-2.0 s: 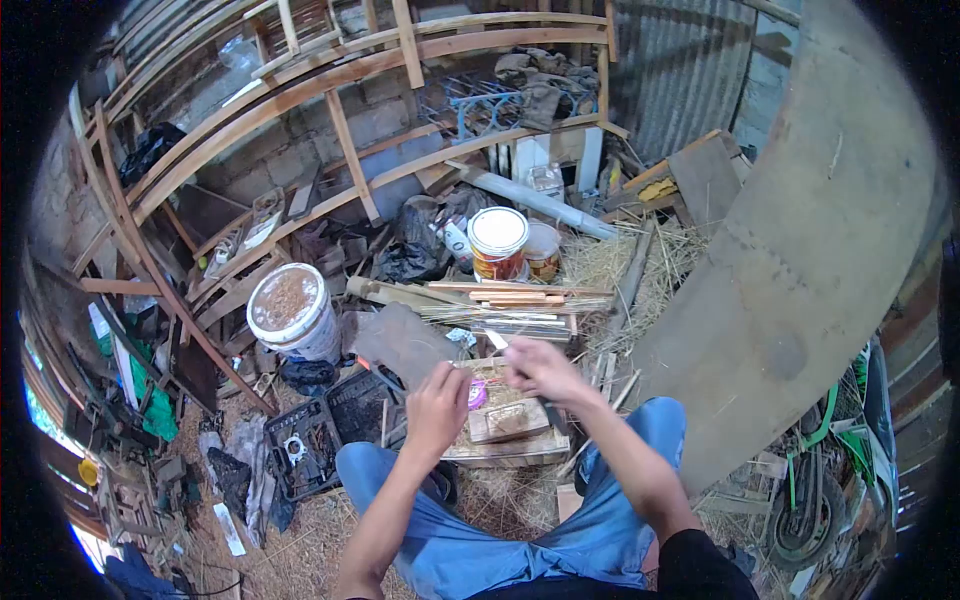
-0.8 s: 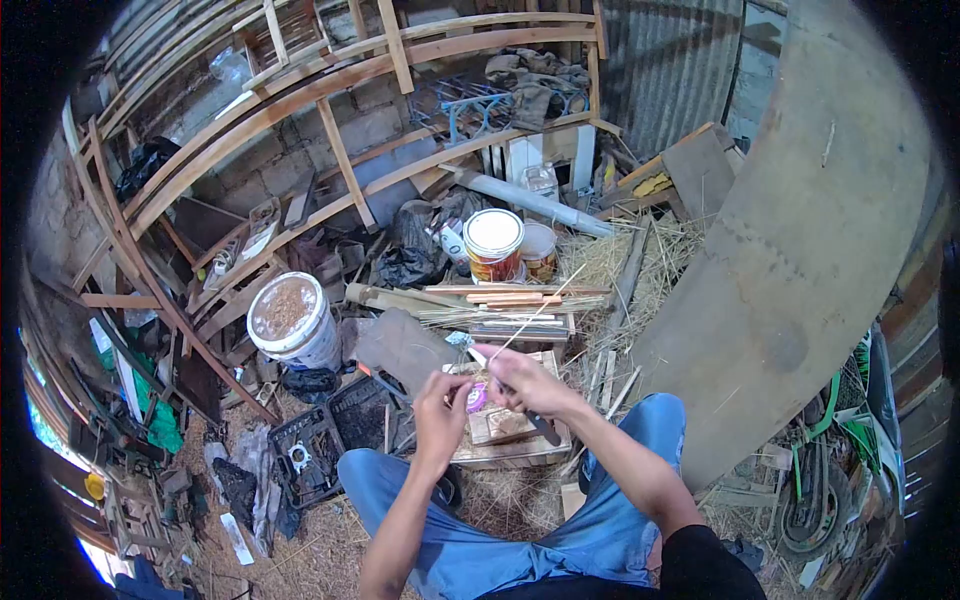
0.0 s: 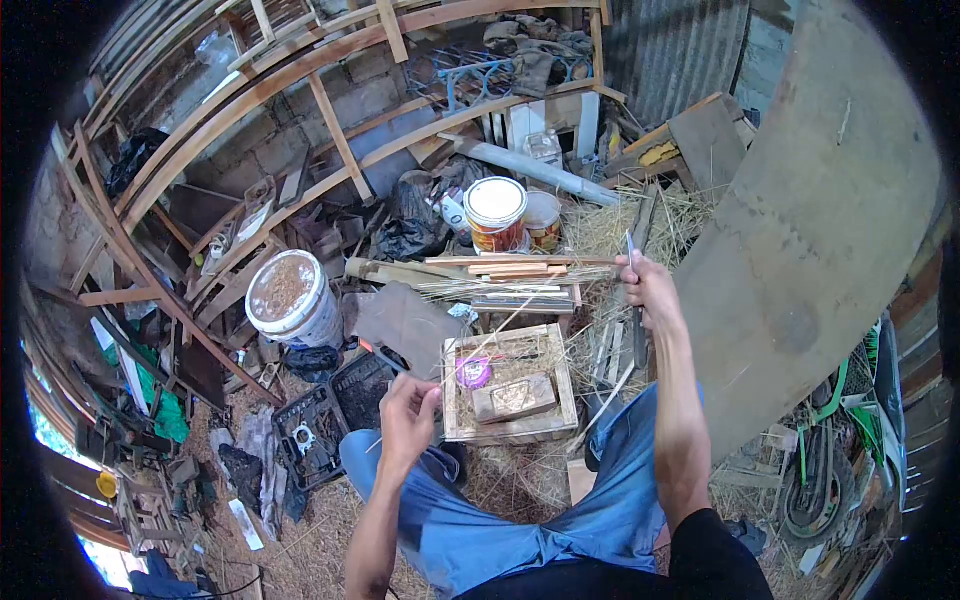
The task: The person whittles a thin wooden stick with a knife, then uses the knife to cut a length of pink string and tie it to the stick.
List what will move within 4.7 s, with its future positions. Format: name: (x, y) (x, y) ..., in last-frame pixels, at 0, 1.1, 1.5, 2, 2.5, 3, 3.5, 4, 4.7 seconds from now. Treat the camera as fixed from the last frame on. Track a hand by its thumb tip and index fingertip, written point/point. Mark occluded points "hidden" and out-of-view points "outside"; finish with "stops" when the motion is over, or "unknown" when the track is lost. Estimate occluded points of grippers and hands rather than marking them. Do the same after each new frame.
knife with dark handle: (633, 279) (656, 301) (653, 305) (663, 329) (716, 338) (682, 341) (715, 344) (743, 334) (722, 332)
thin wooden stick: (483, 345) (432, 326) (589, 284) (639, 303) (690, 290) (701, 299) (713, 325) (690, 306) (679, 321)
left hand: (438, 387)/(435, 386) (444, 319)/(442, 316) (547, 317)/(550, 316) (602, 333)/(602, 331) (644, 325)/(643, 324) (651, 336)/(649, 331) (658, 333)/(658, 329) (629, 324)/(629, 322) (615, 324)/(616, 320)
right hand: (634, 250)/(618, 259) (652, 266)/(642, 277) (656, 275)/(645, 270) (673, 307)/(660, 303) (721, 320)/(714, 311) (682, 315)/(669, 309) (712, 319)/(695, 326) (751, 308)/(734, 308) (727, 305)/(709, 313)

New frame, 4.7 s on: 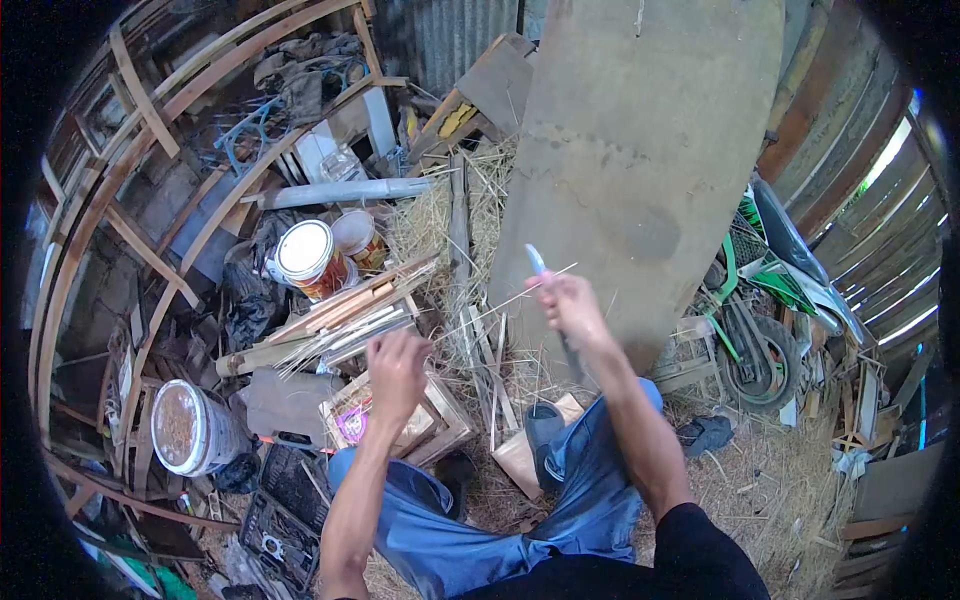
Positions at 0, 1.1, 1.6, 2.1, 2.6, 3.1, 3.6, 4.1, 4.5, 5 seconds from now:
knife with dark handle: (550, 297) (591, 277) (548, 307) (496, 326) (491, 330) (494, 314) (533, 307) (601, 274) (515, 297) (597, 267)
thin wooden stick: (495, 309) (471, 296) (432, 238) (363, 277) (362, 237) (542, 275) (514, 297) (415, 282) (525, 277) (397, 313)
left hand: (429, 345)/(426, 342) (405, 331)/(403, 328) (443, 318)/(438, 305) (453, 305)/(451, 301) (450, 304)/(450, 296) (455, 324)/(460, 314) (399, 346)/(416, 326) (325, 348)/(328, 336) (436, 343)/(437, 336) (330, 362)/(334, 363)
right hand: (543, 269)/(529, 282) (583, 253)/(572, 259) (537, 274)/(530, 277) (477, 320)/(482, 325) (470, 327)/(473, 332) (489, 291)/(470, 300) (525, 276)/(506, 292) (611, 240)/(585, 250) (512, 273)/(493, 292) (594, 238)/(576, 252)

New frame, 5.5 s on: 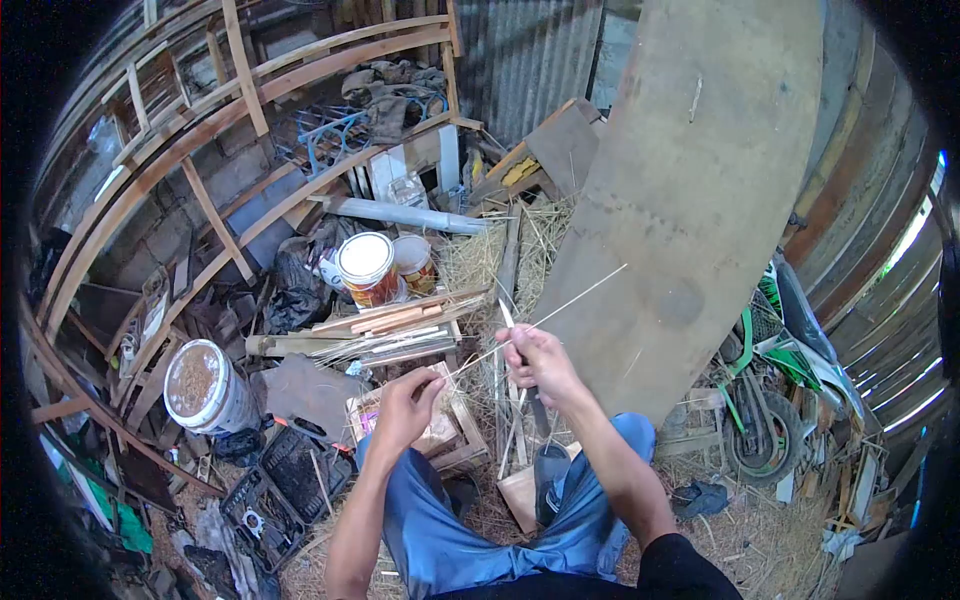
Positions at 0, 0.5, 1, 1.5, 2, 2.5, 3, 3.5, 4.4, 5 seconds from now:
knife with dark handle: (519, 348) (542, 347) (592, 291) (522, 345) (522, 346) (489, 349) (562, 318) (479, 357) (476, 355) (556, 319)
thin wooden stick: (528, 327) (477, 362) (386, 352) (405, 308) (426, 366) (412, 363) (387, 367) (418, 376) (411, 377) (363, 385)
left hand: (439, 379)/(437, 374) (384, 403)/(381, 402) (326, 400)/(325, 404) (454, 334)/(456, 333) (465, 352)/(463, 346) (447, 346)/(445, 340) (409, 351)/(410, 348) (443, 362)/(445, 357) (438, 364)/(440, 360) (387, 353)/(390, 353)
right hand: (515, 325)/(496, 332) (533, 318)/(520, 333) (592, 261)/(577, 272) (497, 345)/(496, 343) (505, 345)/(507, 341) (485, 334)/(472, 331) (555, 298)/(539, 303) (468, 343)/(455, 337) (468, 336)/(456, 338) (557, 289)/(546, 302)

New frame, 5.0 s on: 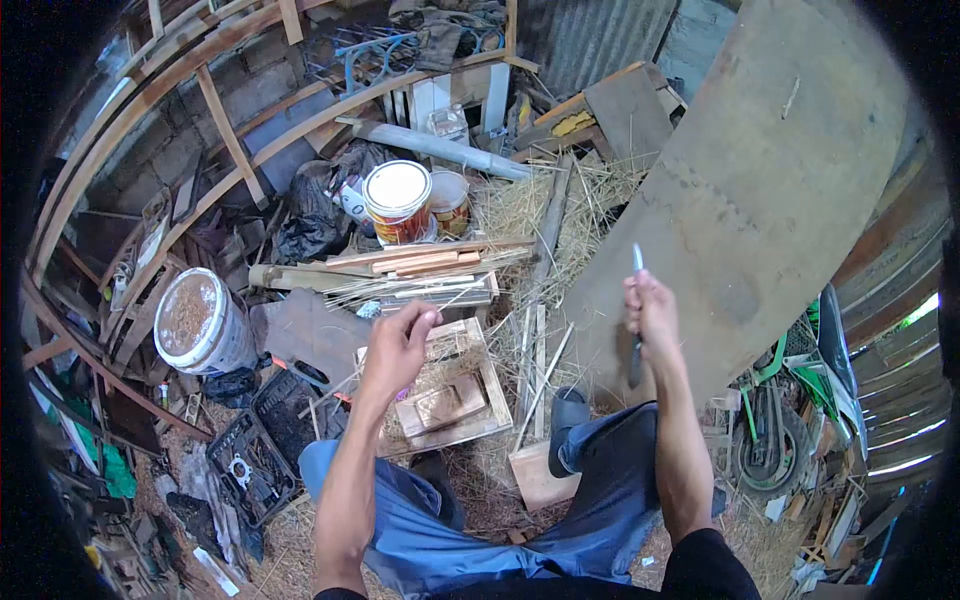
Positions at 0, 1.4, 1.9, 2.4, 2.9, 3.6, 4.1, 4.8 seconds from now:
knife with dark handle: (638, 297) (543, 330) (561, 323) (512, 362) (489, 396) (489, 398) (491, 404) (488, 393)
thin wooden stick: (393, 348) (453, 351) (407, 353) (389, 390) (388, 417) (389, 419) (392, 420) (390, 411)
left hand: (429, 309)/(433, 310) (487, 337)/(488, 334) (453, 335)/(452, 329) (460, 358)/(458, 353) (444, 387)/(442, 384) (449, 387)/(449, 384) stops
right hand: (645, 263)/(628, 276) (539, 306)/(518, 316) (542, 304)/(534, 307) (489, 350)/(493, 358) (487, 399)/(490, 401) (488, 406)/(496, 403) stops

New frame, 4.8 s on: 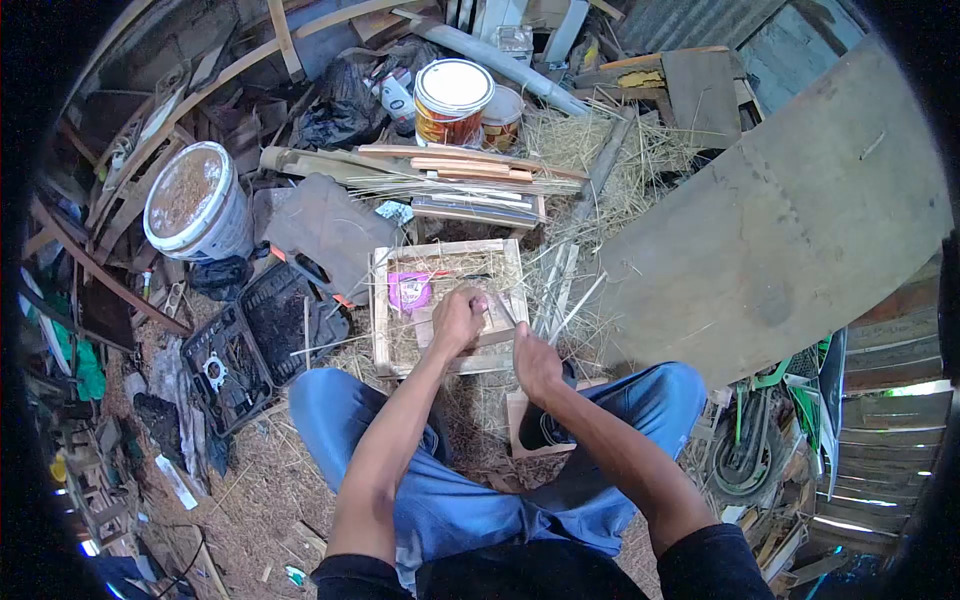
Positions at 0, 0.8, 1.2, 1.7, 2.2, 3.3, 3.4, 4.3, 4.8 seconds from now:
knife with dark handle: (518, 325) (515, 335) (518, 333) (539, 297) (522, 338) (517, 341) (518, 343) (550, 309) (639, 253)
thin wooden stick: (405, 325) hidden hidden (401, 301) (417, 330) (416, 355) (415, 354) (414, 322) (472, 260)
left hand: (479, 302)/(481, 300) (488, 327)/(486, 318) (483, 313)/(485, 309) (487, 284)/(483, 278) (485, 311)/(482, 313) (496, 329)/(492, 329) (495, 330)/(492, 329) (504, 315)/(499, 309) (460, 265)/(458, 256)
right hand: (523, 339)/(524, 337) (522, 353)/(522, 348) (520, 347)/(520, 339) (541, 296)/(541, 294) (519, 342)/(524, 344) (515, 343)/(525, 348) (516, 345)/(526, 346) (533, 311)/(535, 326) (621, 256)/(620, 268)

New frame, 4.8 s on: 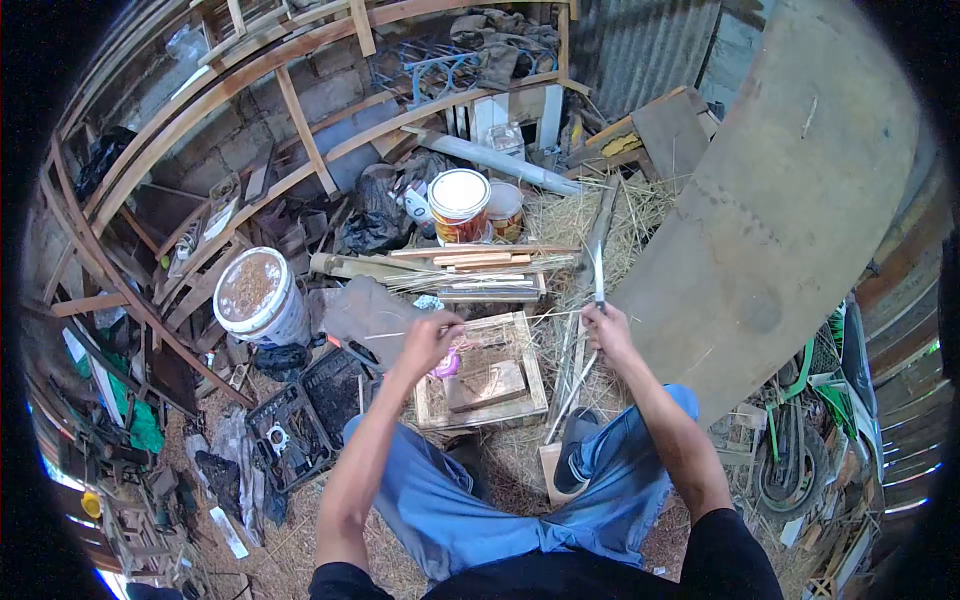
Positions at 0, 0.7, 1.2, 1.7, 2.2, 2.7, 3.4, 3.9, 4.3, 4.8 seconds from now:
knife with dark handle: (600, 297) (593, 298) (566, 319) (553, 344) (549, 336) (538, 340) (547, 331) (536, 347) (586, 324) (607, 308)
thin wooden stick: (473, 322) (449, 345) (457, 371) (471, 395) (442, 359) (421, 347) (440, 356) (444, 380) (417, 371) (464, 322)
left hand: (463, 326)/(462, 321) (471, 339)/(472, 330) (472, 374)/(479, 359) (472, 395)/(478, 380) (441, 365)/(443, 353) (413, 357)/(421, 353) (440, 361)/(445, 355) (438, 385)/(441, 375) (416, 377)/(419, 367) (377, 335)/(375, 325)
right hand: (586, 302)/(588, 312) (593, 300)/(586, 294) (567, 313)/(542, 316) (547, 336)/(528, 346) (545, 310)/(525, 309) (523, 348)/(503, 309) (525, 330)/(493, 326) (534, 317)/(492, 335) (580, 295)/(550, 308) (589, 306)/(588, 304)

